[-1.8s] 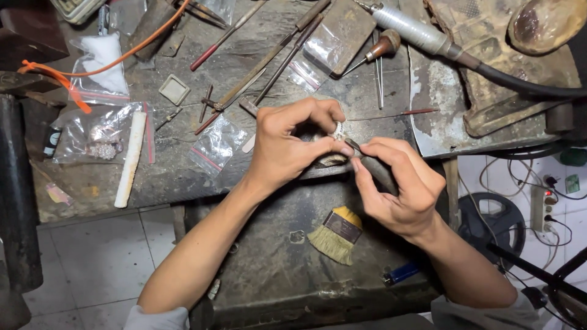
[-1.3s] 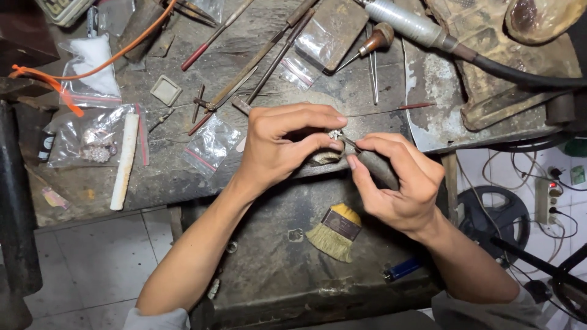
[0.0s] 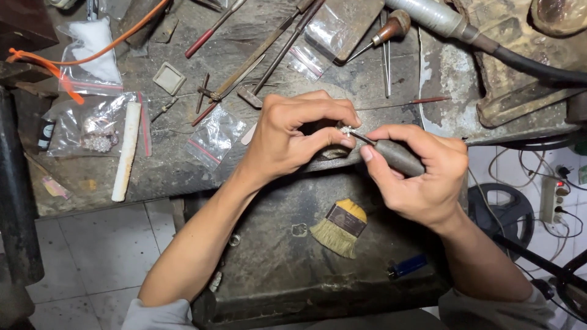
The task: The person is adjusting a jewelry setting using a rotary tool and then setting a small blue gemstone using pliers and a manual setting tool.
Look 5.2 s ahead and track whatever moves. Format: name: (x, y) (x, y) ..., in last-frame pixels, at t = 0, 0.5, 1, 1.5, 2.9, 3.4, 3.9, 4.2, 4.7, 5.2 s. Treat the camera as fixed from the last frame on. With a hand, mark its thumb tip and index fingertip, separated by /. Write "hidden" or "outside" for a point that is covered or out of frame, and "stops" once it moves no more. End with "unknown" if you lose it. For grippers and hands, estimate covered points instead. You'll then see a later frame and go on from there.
silver ring: (347, 130) (346, 133) (348, 131) (252, 73) (248, 82) (253, 88) (335, 123) (344, 123) stops
setting tool with gray cylindrical handle: (394, 155) (395, 153) (375, 167) (401, 119) (397, 95) stops
small blue gemstone: hidden hidden hidden (267, 119) hidden hidden hidden hidden hidden (341, 127)
left hand: (356, 139)/(356, 126) (354, 142)/(356, 128) (357, 143)/(355, 126) (276, 86)/(256, 56) (266, 95)/(240, 69) (265, 93)/(251, 75) (343, 129)/(343, 114) (340, 127)/(353, 115) (334, 128)/(347, 119) (335, 128)/(346, 121)
right hand: (368, 145)/(374, 141) (368, 144)/(371, 140) (359, 149)/(358, 148) (405, 113)/(404, 95) (304, 108)/(294, 101) (298, 116)/(296, 99) (367, 108)/(372, 96) (360, 118)/(363, 120) (344, 131)/(347, 133) (349, 137)/(361, 125)

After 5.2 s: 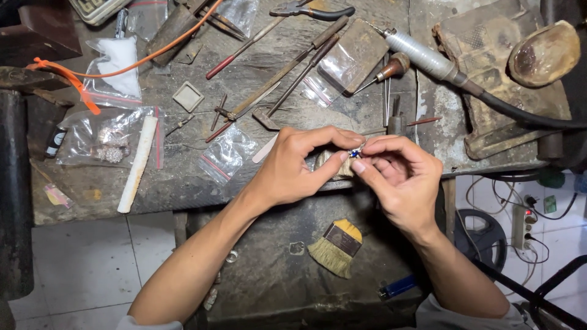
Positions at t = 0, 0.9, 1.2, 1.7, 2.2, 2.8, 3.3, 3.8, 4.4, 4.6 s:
silver ring: (355, 152) (357, 152) (357, 152) (355, 146) (356, 146) (351, 149) (345, 152) (336, 148) (328, 142) (332, 147)
small blue gemstone: (354, 154) (357, 152) (358, 151) (358, 145) (364, 142) (362, 148) (357, 163) (347, 165) (332, 154) (335, 160)
left hand: (345, 154)/(356, 148) (354, 156)/(356, 149) (353, 155)/(357, 147) (346, 149)/(357, 138) (355, 158)/(358, 135) (348, 159)/(348, 128) (342, 158)/(343, 129) (333, 155)/(334, 118) (326, 149)/(326, 115) (331, 152)/(335, 121)
right hand: (355, 162)/(366, 152) (357, 155)/(365, 152) (354, 154)/(364, 150) (355, 154)/(364, 145) (362, 147)/(367, 139) (392, 164)/(399, 165) (409, 227)/(408, 220) (417, 231)/(416, 238) (406, 157)/(406, 149) (358, 62)/(348, 47)

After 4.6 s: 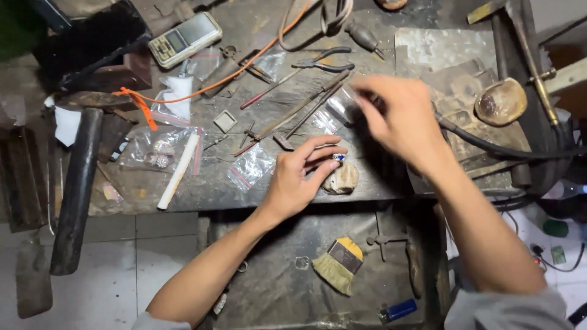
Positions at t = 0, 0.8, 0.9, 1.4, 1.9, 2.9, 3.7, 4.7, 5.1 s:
silver ring: (338, 158) (353, 157) (354, 158) (359, 160) stops
small blue gemstone: (340, 158) (355, 159) (356, 158) hidden hidden hidden hidden (355, 158) (359, 163)
black-handled pliers: (320, 62) (408, 117) (406, 152) (370, 202) (372, 193) (374, 184) (373, 186) (377, 191) (380, 196)
left hand: (337, 162)/(341, 138) (346, 163)/(363, 147) (348, 163)/(361, 153) (350, 160)/(361, 158) (352, 164)/(352, 164) (352, 165)/(350, 166) (352, 165)/(350, 167) (362, 169)/(353, 156) (356, 170)/(363, 159)
right hand: (358, 97)/(350, 86) (409, 111)/(393, 121) (410, 158)/(392, 152) (376, 205)/(356, 204) (375, 192)/(356, 199) (375, 183)/(366, 202) (374, 184)/(366, 203) (380, 192)/(364, 199) (385, 194)/(370, 206)

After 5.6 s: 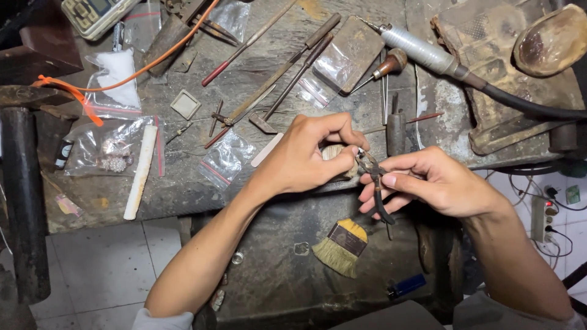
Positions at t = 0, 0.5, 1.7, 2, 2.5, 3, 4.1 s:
black-handled pliers: (377, 180) (373, 180) (375, 179) (376, 179) (392, 190) (372, 188) (367, 188)
left hand: (349, 153)/(347, 153) (350, 153)/(342, 154) (350, 154)/(343, 158) (350, 152)/(344, 156) (346, 152)/(357, 148) (359, 154)/(370, 146) (356, 161)/(368, 153)
right hand: (382, 181)/(358, 184) (377, 176)/(358, 186) (374, 175)/(368, 198) (376, 176)/(362, 190) (386, 194)/(367, 191) (381, 191)/(356, 196) (374, 189)/(349, 188)

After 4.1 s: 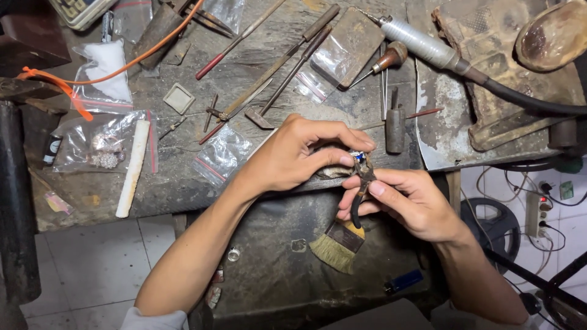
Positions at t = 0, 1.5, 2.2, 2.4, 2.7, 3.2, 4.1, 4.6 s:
small blue gemstone: (360, 158) (359, 158) (357, 156) (357, 153) (358, 153) (356, 157) (355, 157) (355, 147)
left hand: (353, 159)/(365, 150) (353, 160)/(361, 158) (353, 159)/(365, 149) (353, 158)/(364, 149) (353, 157)/(365, 148) (352, 163)/(361, 154) (353, 162)/(359, 151) (345, 147)/(366, 138)
right hand: (372, 187)/(345, 186) (368, 184)/(355, 201) (369, 186)/(350, 193) (369, 184)/(351, 193) (369, 184)/(350, 192) (366, 182)/(366, 206) (369, 193)/(350, 199) (372, 185)/(350, 189)

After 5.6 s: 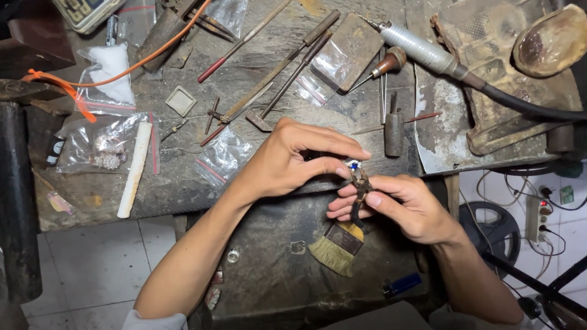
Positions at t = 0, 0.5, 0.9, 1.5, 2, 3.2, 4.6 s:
black-handled pliers: (361, 192) (362, 192) (367, 190) (370, 185) (371, 180) (373, 200) (364, 190)
left hand: (351, 167)/(365, 156) (350, 167)/(364, 156) (349, 154)/(360, 151) (348, 162)/(362, 153) (345, 160)/(348, 158) (349, 161)/(358, 156) (355, 168)/(365, 154)
right hand: (369, 199)/(341, 195) (370, 201)/(342, 195) (375, 194)/(348, 192) (375, 188)/(354, 195) (371, 183)/(371, 204) (371, 199)/(358, 223) (376, 194)/(346, 191)

